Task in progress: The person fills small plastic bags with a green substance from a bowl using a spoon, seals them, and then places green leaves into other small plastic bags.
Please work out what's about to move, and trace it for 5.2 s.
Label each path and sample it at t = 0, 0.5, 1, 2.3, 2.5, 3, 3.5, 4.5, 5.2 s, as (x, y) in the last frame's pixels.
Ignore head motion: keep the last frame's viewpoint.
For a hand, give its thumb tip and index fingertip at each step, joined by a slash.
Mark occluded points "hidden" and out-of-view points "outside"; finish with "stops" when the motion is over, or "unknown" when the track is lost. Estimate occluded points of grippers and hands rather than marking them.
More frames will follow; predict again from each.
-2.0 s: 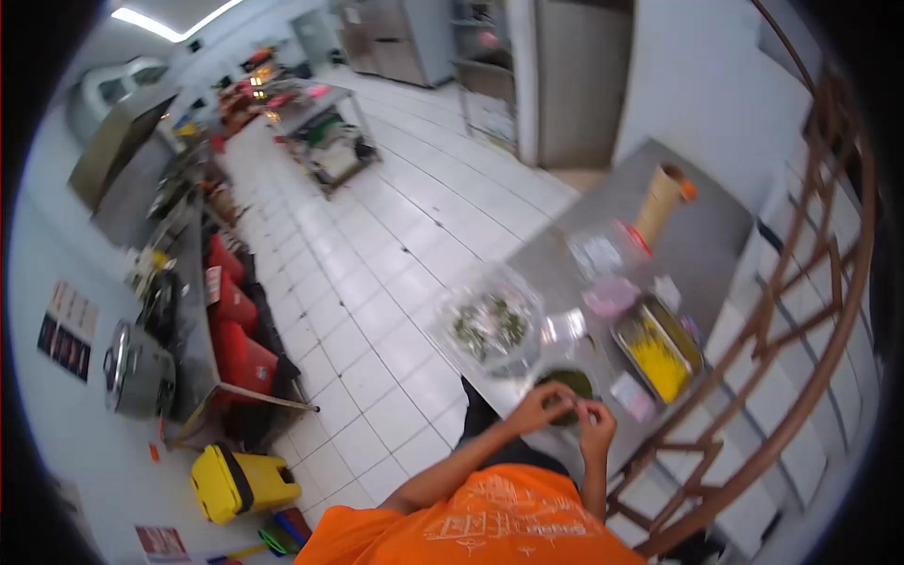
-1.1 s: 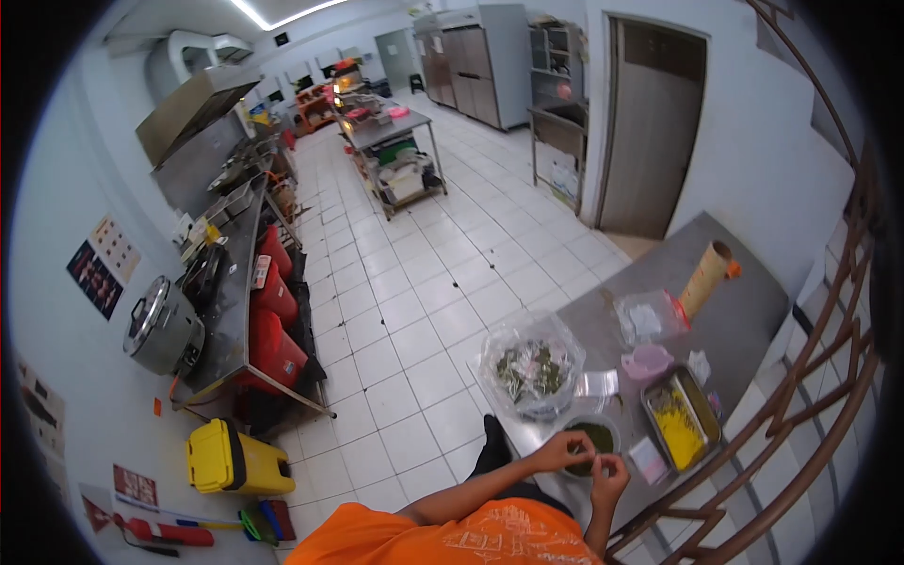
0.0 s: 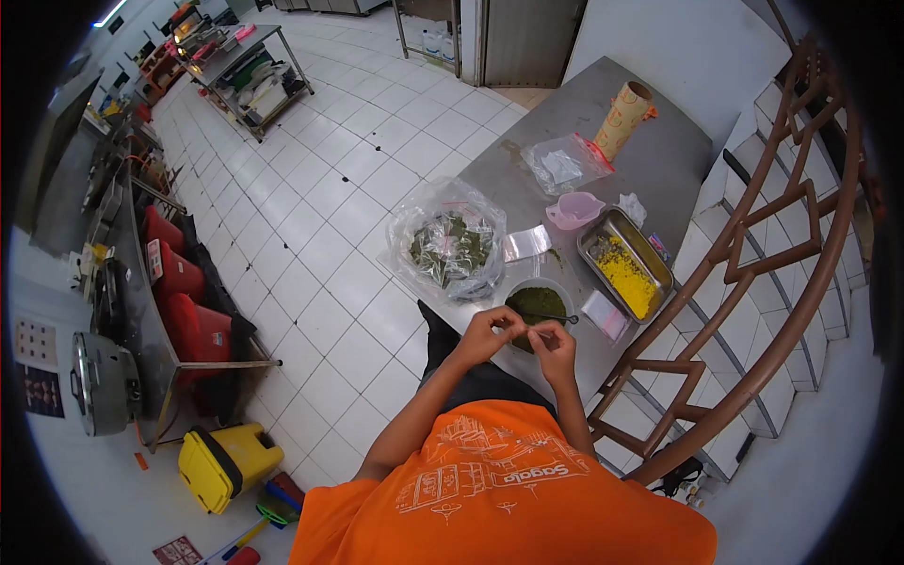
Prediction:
small clear zip bag: (525, 332) (509, 315) (510, 304) (458, 244) (460, 234) hidden hidden hidden hidden
small clear zip bag: hidden hidden hidden hidden hidden (528, 246) (536, 249) (531, 315) (516, 319)
left hand: (521, 328)/(520, 325) (506, 311)/(502, 310) (507, 297)/(502, 296) (446, 244)/(444, 237) (474, 273)/(469, 254) (518, 317)/(523, 311) (510, 321)/(516, 312) (529, 316)/(523, 310) (516, 319)/(512, 323)
right hand: (530, 333)/(531, 330) (513, 313)/(513, 309) (520, 305)/(523, 300) (539, 258)/(537, 249) (542, 262)/(538, 251) (534, 271)/(542, 254) (541, 272)/(547, 266) (528, 318)/(534, 314) (518, 319)/(525, 321)

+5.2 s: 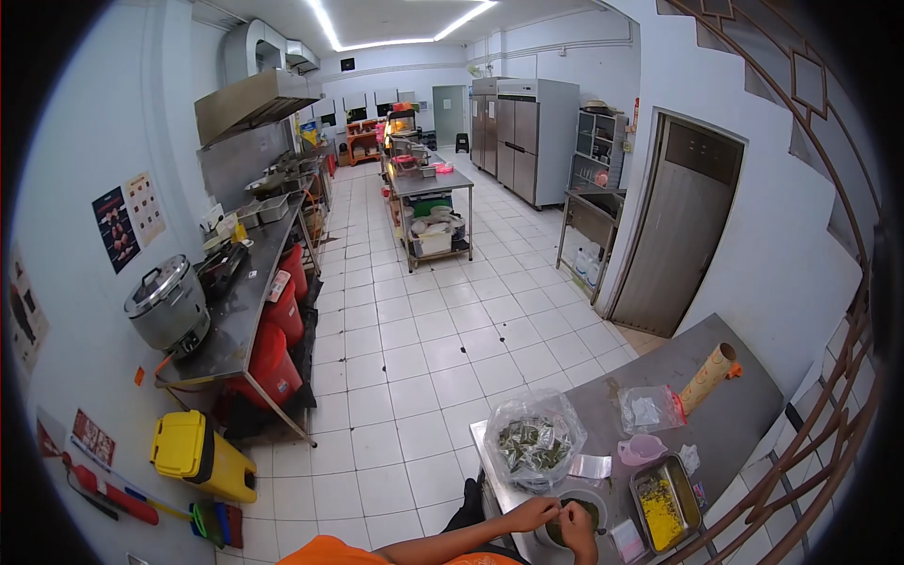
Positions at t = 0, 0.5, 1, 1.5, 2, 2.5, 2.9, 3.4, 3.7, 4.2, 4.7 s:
small clear zip bag: (559, 511) (553, 514) (556, 515) (555, 511) (561, 508) (543, 513) (555, 516) (555, 523) (547, 532) (554, 530) (549, 494)
left hand: (560, 511)/(554, 514) (553, 506)/(540, 520) (554, 521)/(560, 508) (554, 507)/(554, 506) (553, 504)/(552, 507) (547, 506)/(543, 508) (557, 509)/(553, 513) (564, 516)/(565, 517) (558, 526)/(557, 532) (560, 520)/(558, 529) (555, 500)/(556, 494)
right hand: (561, 512)/(565, 516) (562, 519)/(560, 519) (563, 514)/(564, 518) (566, 507)/(558, 516) (571, 510)/(573, 509) (593, 526)/(615, 516) (593, 527)/(606, 532) (568, 521)/(570, 515) (576, 515)/(577, 511) (574, 514)/(569, 519) (597, 512)/(582, 517)

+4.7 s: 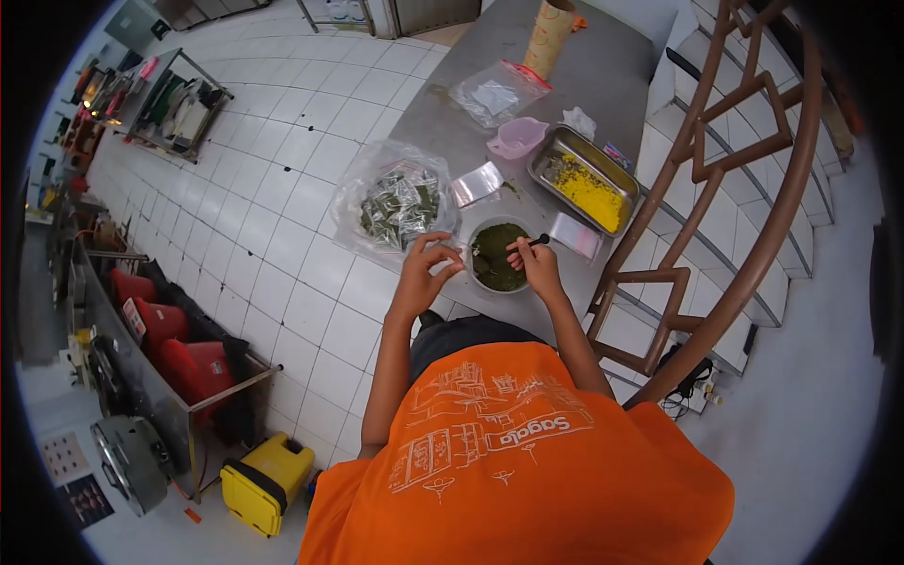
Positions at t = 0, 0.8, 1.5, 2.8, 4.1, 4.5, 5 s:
black spoon: (517, 250) (571, 262) (568, 254) (535, 246) stops
small clear zip bag: (451, 266) (507, 250) (501, 246) (515, 245) (512, 270) stops
left hand: (463, 267)/(458, 260) (508, 261)/(507, 255) (500, 259)/(499, 253) (500, 249)/(497, 244) (508, 272)/(507, 262) stops
right hand: (520, 238)/(509, 251) (561, 263)/(555, 256) (563, 260)/(555, 254) (515, 263)/(521, 249) (516, 270)/(517, 263) stops

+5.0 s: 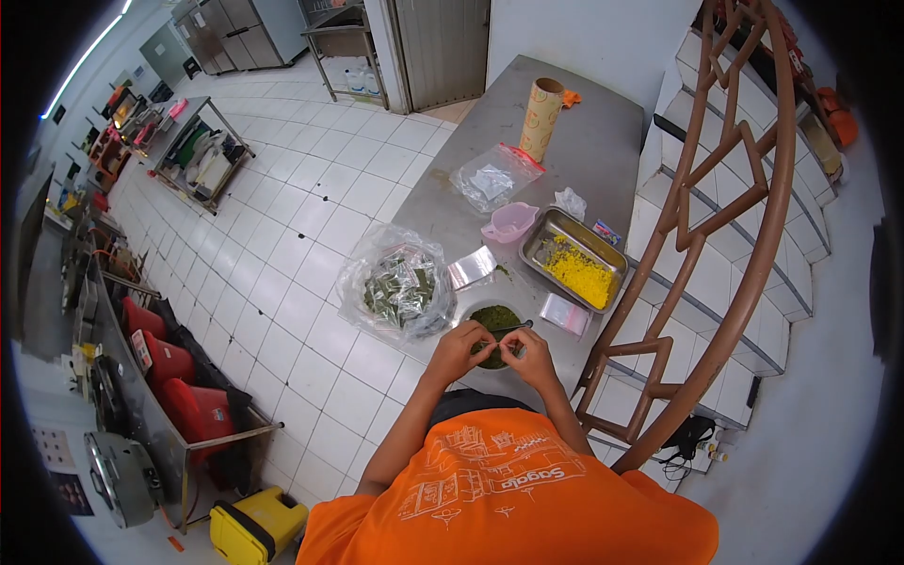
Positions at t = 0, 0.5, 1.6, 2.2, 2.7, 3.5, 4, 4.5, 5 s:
small clear zip bag: (497, 349) (495, 347) (485, 346) (403, 288) hidden hidden hidden hidden hidden
small clear zip bag: hidden hidden hidden (472, 268) (481, 258) (480, 300) (501, 338) (490, 339) (490, 367)
left hand: (491, 349)/(487, 342) (488, 346)/(485, 338) (480, 347)/(472, 340) (431, 326)/(419, 302) (453, 340)/(456, 330) (470, 339)/(473, 331) (501, 345)/(496, 346) (495, 349)/(492, 355) (485, 360)/(488, 374)
right hand: (503, 348)/(507, 343) (502, 347)/(507, 341) (494, 350)/(498, 344) (490, 279)/(485, 272) (485, 268)/(491, 263) (490, 303)/(496, 302) (504, 350)/(510, 350) (498, 356)/(508, 354) (504, 365)/(499, 363)

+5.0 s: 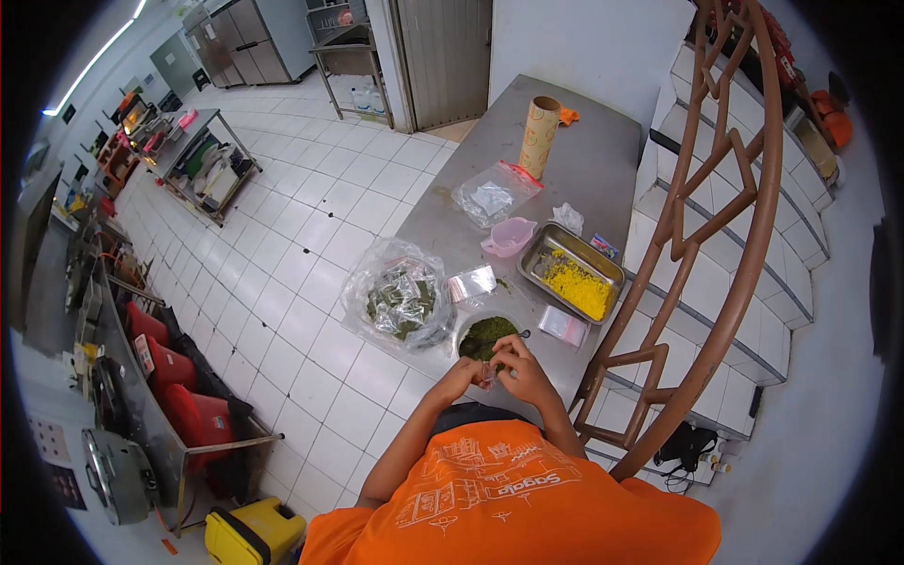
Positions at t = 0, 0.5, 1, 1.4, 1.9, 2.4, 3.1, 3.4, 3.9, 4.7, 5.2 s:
black spoon: (503, 339) (503, 339) (503, 339) (503, 339) (503, 339) (491, 339) (464, 358) (470, 353) (484, 348) (529, 339) (491, 359)
small clear zip bag: (487, 373) (498, 383) (485, 371) (494, 369) (474, 381) (481, 362) (480, 396) (481, 400) (483, 401) (485, 342) (486, 345)
left hand: (483, 367)/(486, 381) (486, 358)/(489, 358) (477, 353)/(480, 367) (488, 357)/(493, 364) (482, 359)/(487, 362) (475, 349)/(476, 349) (484, 385)/(484, 388) (484, 388)/(483, 390) (486, 390)/(484, 391) (484, 352)/(483, 347) (487, 353)/(487, 350)
right hand: (501, 371)/(496, 369) (499, 366)/(502, 363) (493, 357)/(490, 364) (502, 346)/(495, 353) (535, 329)/(544, 315) (505, 344)/(508, 336) (479, 359)/(477, 354) (495, 343)/(488, 353) (517, 334)/(504, 348) (575, 341)/(555, 340) (519, 371)/(514, 360)

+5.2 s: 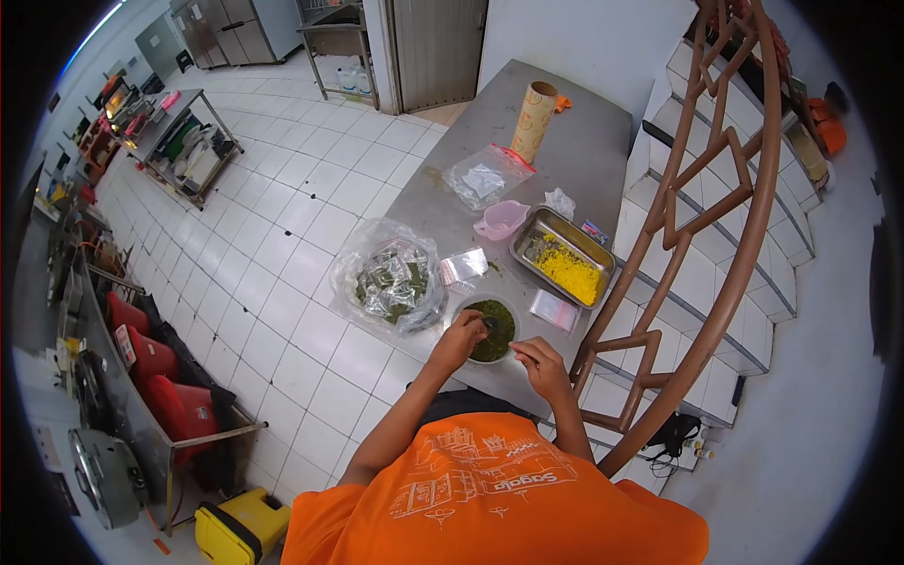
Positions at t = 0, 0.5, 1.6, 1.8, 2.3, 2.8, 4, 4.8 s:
right hand: (518, 355)/(513, 344) (520, 351)/(517, 340) (496, 333)/(498, 327) (489, 331)/(493, 325) (499, 328)/(503, 324) (495, 329)/(496, 323) (494, 332)/(496, 329) (495, 334)/(498, 330)

